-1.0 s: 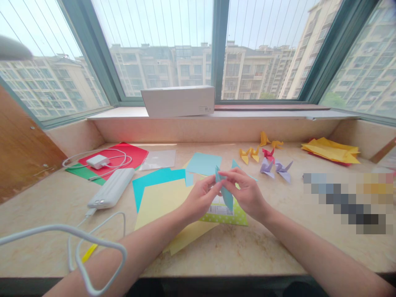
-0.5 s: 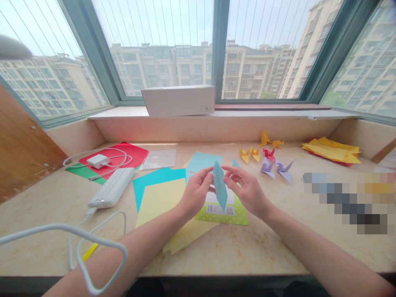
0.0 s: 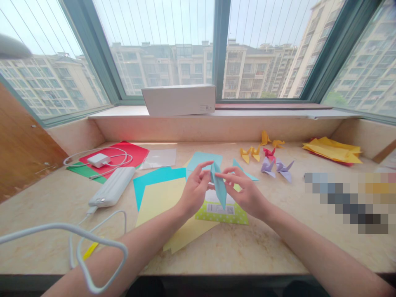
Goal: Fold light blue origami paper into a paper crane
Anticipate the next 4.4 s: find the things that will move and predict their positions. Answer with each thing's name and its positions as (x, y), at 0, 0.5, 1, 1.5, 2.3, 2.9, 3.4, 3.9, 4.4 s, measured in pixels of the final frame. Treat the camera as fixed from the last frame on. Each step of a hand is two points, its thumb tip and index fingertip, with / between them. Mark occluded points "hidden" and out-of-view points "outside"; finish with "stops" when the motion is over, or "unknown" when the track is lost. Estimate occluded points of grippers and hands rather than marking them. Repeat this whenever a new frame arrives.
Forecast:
light blue folded origami paper: (218, 184) (226, 187) (227, 180) (227, 182) (220, 173) (219, 174) (221, 180) (224, 183) (227, 186)
left hand: (214, 171)/(215, 163) (222, 181)/(224, 176) (227, 183)/(224, 180) (226, 182)/(223, 178) (225, 185)/(221, 190) (224, 180)/(221, 173) (225, 181)/(226, 182) (230, 186)/(230, 188) (231, 187)/(233, 194)
right hand: (225, 184)/(215, 176) (230, 184)/(221, 179) (230, 180)/(223, 180) (230, 182)/(223, 178) (227, 182)/(225, 182) (223, 181)/(222, 175) (223, 179)/(223, 180) (225, 175)/(224, 180) (224, 178)/(229, 184)

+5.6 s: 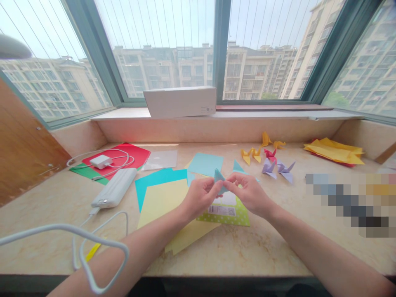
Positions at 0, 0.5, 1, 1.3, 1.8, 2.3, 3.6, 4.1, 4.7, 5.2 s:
left hand: (226, 182)/(222, 194) (222, 179)/(217, 189) (221, 177)/(215, 187) (226, 185)/(221, 177) (222, 181)/(220, 175) (219, 180)/(222, 179) (220, 181)/(220, 180) (225, 183)/(217, 192) (225, 185)/(222, 189) (221, 181)/(222, 186)
right hand: (223, 182)/(224, 189) (222, 184)/(224, 192) (221, 184)/(222, 188) (224, 180)/(223, 173) (225, 180)/(224, 176) (225, 185)/(224, 184) (226, 181)/(222, 180) (225, 181)/(224, 182) stops

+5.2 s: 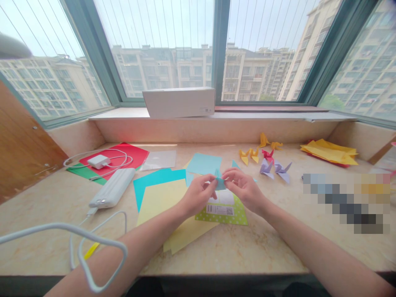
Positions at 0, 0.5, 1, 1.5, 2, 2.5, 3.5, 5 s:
right hand: (225, 182)/(223, 181) (227, 182)/(225, 181) (228, 182)/(224, 183) (224, 180)/(223, 182) (224, 179)/(224, 182) (225, 179)/(225, 183) (224, 180)/(224, 185) (223, 180)/(223, 171)

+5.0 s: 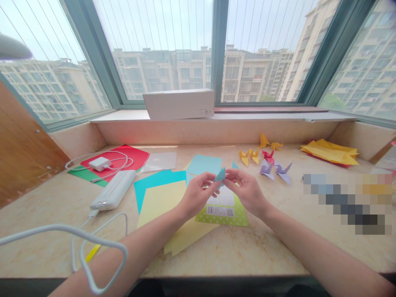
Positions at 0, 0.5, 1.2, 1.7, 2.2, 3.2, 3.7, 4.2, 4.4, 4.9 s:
left hand: (222, 183)/(221, 182) (220, 178)/(216, 171) (223, 183)/(220, 176) (219, 177)/(220, 188) (221, 178)/(221, 183) (220, 178)/(220, 177) (220, 180)/(219, 178) (223, 183)/(222, 178) (224, 183)/(221, 178) (221, 179)/(219, 182)
right hand: (223, 181)/(223, 172) (225, 181)/(223, 178) (230, 174)/(227, 170) (225, 183)/(221, 181) (226, 183)/(220, 179) (227, 181)/(223, 173) (222, 185)/(219, 177) (224, 185)/(224, 181) (225, 185)/(224, 182) (227, 181)/(225, 178)

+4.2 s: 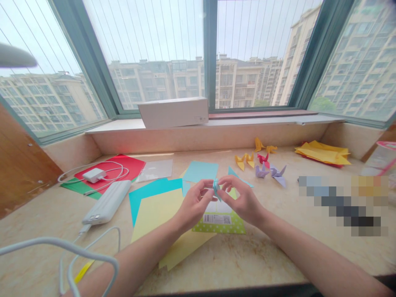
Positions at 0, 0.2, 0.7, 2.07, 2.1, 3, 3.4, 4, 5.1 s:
left hand: (218, 190)/(218, 185) (219, 190)/(216, 185) (216, 186)/(215, 189) (219, 192)/(216, 190) (220, 193)/(217, 193) (223, 196)/(222, 197) (220, 191)/(222, 195) (219, 192)/(221, 196) (218, 190)/(218, 190)
right hand: (219, 192)/(219, 187) (220, 192)/(219, 189) (222, 188)/(220, 185) (220, 189)/(215, 186) (220, 189)/(215, 187) (222, 186)/(219, 178) (221, 187)/(220, 180) (221, 191)/(221, 185) (225, 187)/(219, 183)

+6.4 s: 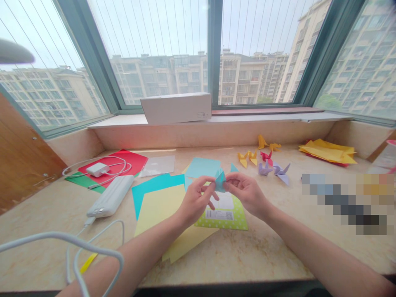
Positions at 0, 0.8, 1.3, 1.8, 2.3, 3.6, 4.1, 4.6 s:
light blue folded origami paper: (220, 181) (219, 182) (218, 181) (219, 184) (219, 186) (220, 188) (223, 190) (222, 186)
left hand: (219, 183)/(219, 184) (221, 186)/(218, 184) (220, 183)/(213, 175) (222, 188)/(219, 194) (216, 183)/(222, 178) (219, 188)/(223, 180) (222, 189)/(225, 182) (221, 188)/(225, 188)

